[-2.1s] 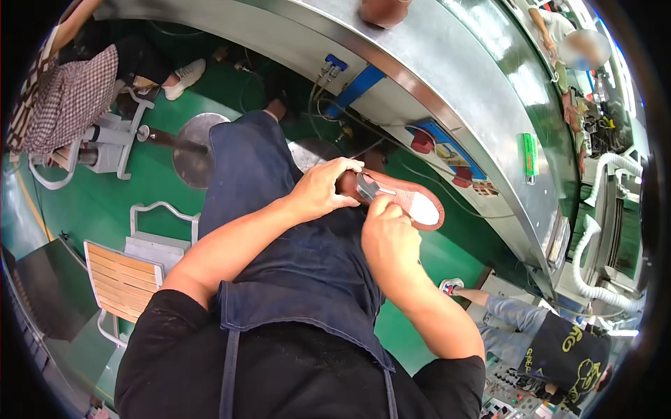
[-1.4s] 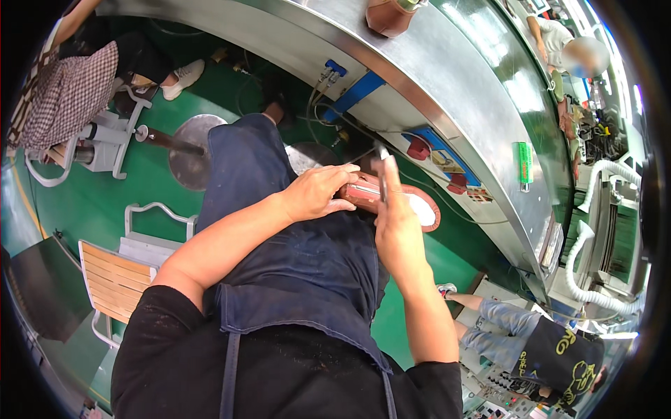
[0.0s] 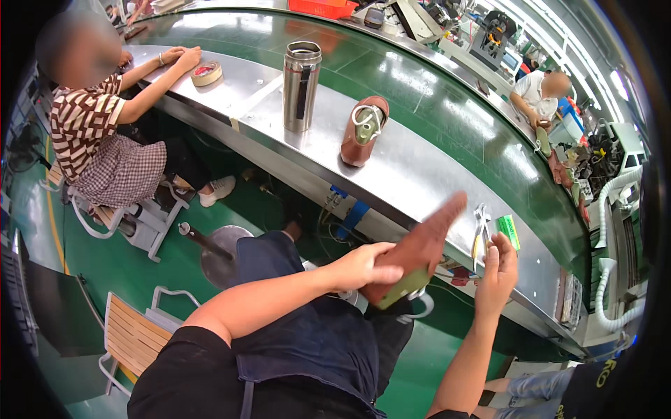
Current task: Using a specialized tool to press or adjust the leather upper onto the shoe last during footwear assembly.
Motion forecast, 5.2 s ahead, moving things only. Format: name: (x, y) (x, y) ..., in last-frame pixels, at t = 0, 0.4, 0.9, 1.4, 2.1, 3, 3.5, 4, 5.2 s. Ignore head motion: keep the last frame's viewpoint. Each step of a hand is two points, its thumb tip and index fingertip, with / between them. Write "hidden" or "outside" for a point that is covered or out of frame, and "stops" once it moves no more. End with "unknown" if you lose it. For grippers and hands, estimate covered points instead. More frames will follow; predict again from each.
brown leather shoe on green last: (414, 255) (427, 184) (406, 151) (401, 123) (383, 160) (236, 90) stops
brown leather shoe on green last: (364, 131) (364, 131) (353, 137) (355, 108) (341, 152) (212, 80) stops
left hand: (401, 272)/(403, 253) (368, 156)/(342, 124) (361, 177)/(337, 137) (369, 160)/(331, 111) (351, 208)/(321, 161) (367, 107)/(353, 80) (442, 166)/(436, 151) (433, 306)/(448, 285) unknown
right hand: (494, 249)/(497, 235) (417, 222)/(450, 196) (393, 192)/(429, 162) (386, 177)/(422, 135) (368, 215)/(402, 180) (394, 110)/(408, 98) (445, 169)/(448, 174) (447, 314)/(466, 300) (373, 375)/(377, 374)

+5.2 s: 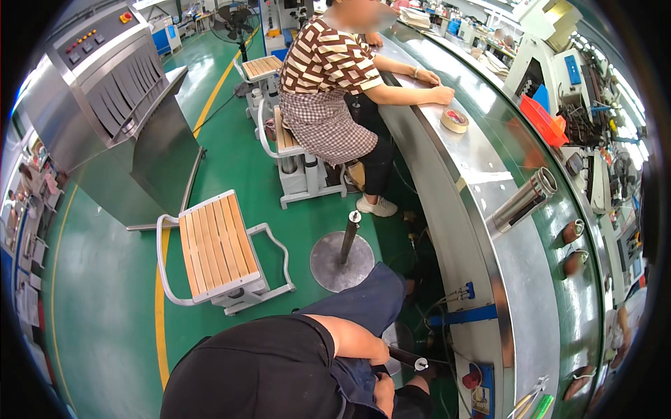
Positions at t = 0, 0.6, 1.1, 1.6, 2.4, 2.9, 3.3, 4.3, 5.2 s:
right hand: (373, 374)/(377, 373) (295, 334)/(297, 327) (273, 340)/(274, 333) stops

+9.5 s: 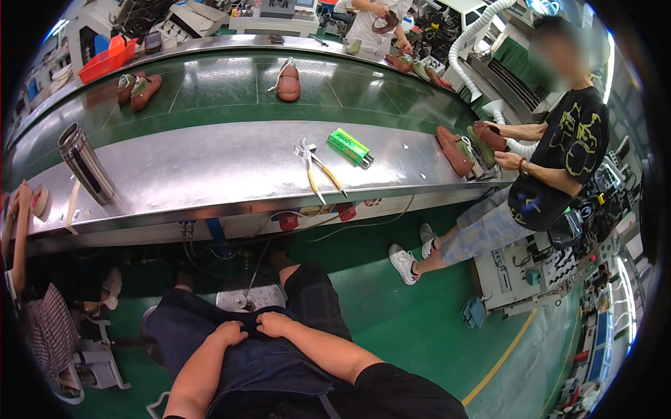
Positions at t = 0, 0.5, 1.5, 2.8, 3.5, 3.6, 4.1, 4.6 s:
left hand: (248, 336)/(242, 325) (249, 336)/(243, 326) (248, 331)/(243, 320) (178, 168)/(165, 154) stops
right hand: (258, 329)/(259, 322) (258, 327)/(258, 320) (279, 156)/(289, 145) (288, 156)/(292, 153) (292, 154)/(294, 153) stops

